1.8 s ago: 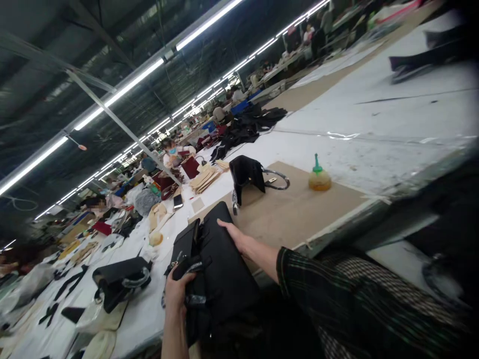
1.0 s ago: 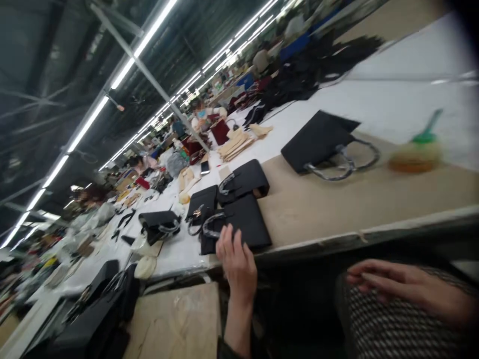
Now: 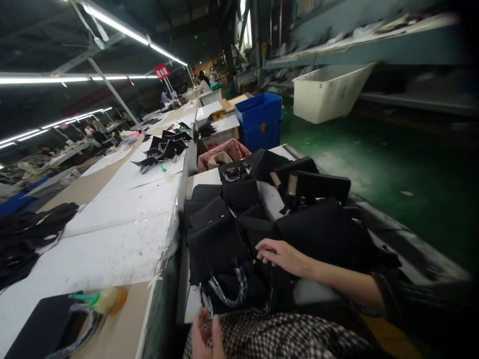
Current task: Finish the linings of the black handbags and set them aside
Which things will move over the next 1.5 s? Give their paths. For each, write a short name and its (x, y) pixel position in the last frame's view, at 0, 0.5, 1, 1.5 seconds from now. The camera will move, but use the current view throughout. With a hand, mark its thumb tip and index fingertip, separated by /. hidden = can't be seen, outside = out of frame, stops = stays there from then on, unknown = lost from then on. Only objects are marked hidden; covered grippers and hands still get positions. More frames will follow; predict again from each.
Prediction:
black handbag with plastic-wrapped handles: (221, 259) (219, 264) (205, 347) outside
left hand: (211, 305)/(199, 298) (208, 263)/(202, 270) outside outside
right hand: (262, 255)/(256, 253) (243, 315)/(219, 275) (206, 288)/(193, 286) outside

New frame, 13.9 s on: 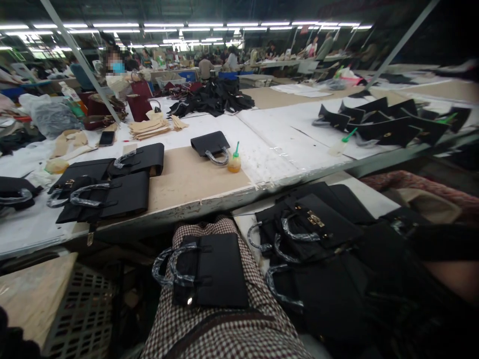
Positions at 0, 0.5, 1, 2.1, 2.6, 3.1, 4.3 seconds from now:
black handbag with plastic-wrapped handles: (213, 270) (213, 270) (218, 272) (213, 287) (208, 295) (201, 300) (209, 298)

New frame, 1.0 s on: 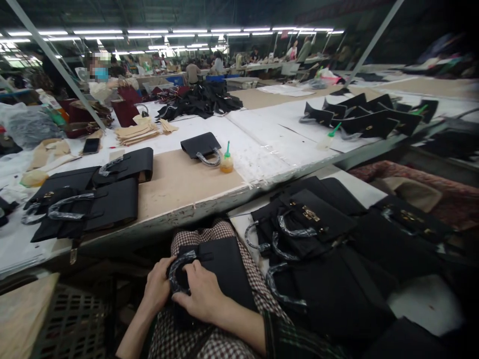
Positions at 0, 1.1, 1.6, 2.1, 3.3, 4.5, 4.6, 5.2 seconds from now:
black handbag with plastic-wrapped handles: (216, 279) (211, 297) (205, 307) (199, 314) (207, 311) (199, 314) (197, 311) (207, 294)
right hand: (175, 299)/(183, 275) (297, 280)/(288, 285) (209, 262)/(199, 255) (196, 267)/(197, 263) (209, 260)/(210, 260) (199, 260)/(198, 263) (196, 260)/(196, 262) (211, 248)/(212, 248)

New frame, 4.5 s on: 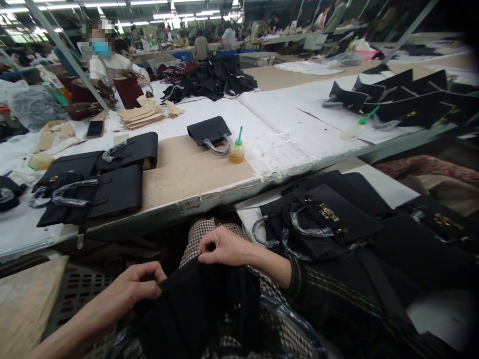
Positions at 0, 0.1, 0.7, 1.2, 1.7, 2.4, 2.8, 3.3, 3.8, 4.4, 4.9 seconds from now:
black handbag with plastic-wrapped handles: (202, 307) (200, 302) (213, 281) (216, 282) (212, 282) (209, 292) (210, 282) (220, 296) (212, 289) (213, 290) (212, 293)
left hand: (160, 290)/(162, 288) (166, 283)/(174, 277) (200, 257)/(193, 256) (204, 255)/(208, 248) (206, 250)/(206, 251) (205, 255)/(205, 257) (209, 246)/(197, 245) (185, 278)/(197, 265) (198, 261)/(204, 260) (198, 262)/(205, 259) (200, 264)/(206, 259)
right hand: (204, 257)/(203, 259) (201, 257)/(200, 258) (217, 244)/(218, 243) (218, 244)/(218, 243) (216, 244)/(217, 244) (213, 249)/(216, 248) (248, 260)/(238, 236) (265, 280)/(245, 255) (248, 259)/(234, 253) (244, 265)/(235, 261) (243, 278)/(238, 273)

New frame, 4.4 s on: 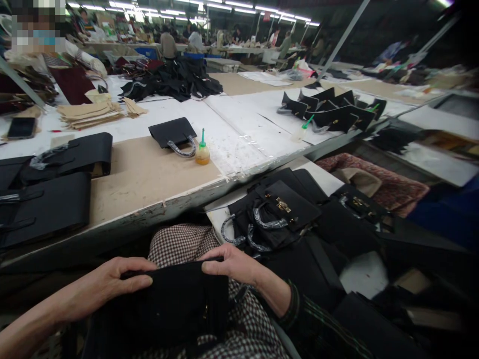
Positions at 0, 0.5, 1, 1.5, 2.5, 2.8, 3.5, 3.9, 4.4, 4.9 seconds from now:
black handbag with plastic-wrapped handles: (171, 306) (169, 310) (171, 309) (176, 309) (173, 306) (173, 306) (168, 314) (166, 318) (168, 315) (169, 312)
left hand: (153, 279)/(164, 273) (154, 281)/(165, 272) (162, 274)/(165, 283) (175, 273)/(169, 286) (138, 273)/(140, 283) (140, 274)/(142, 282) (135, 284)/(140, 286) (129, 290)/(134, 288) (132, 281)/(135, 293) (138, 280)/(137, 295)
right hand: (204, 271)/(197, 268) (203, 285)/(200, 281) (203, 281)/(199, 280) (202, 283)/(197, 280) (204, 271)/(204, 279) (171, 280)/(175, 275) (150, 282)/(153, 284) (149, 284)/(148, 281) (150, 278)/(150, 283) (196, 268)/(204, 271)

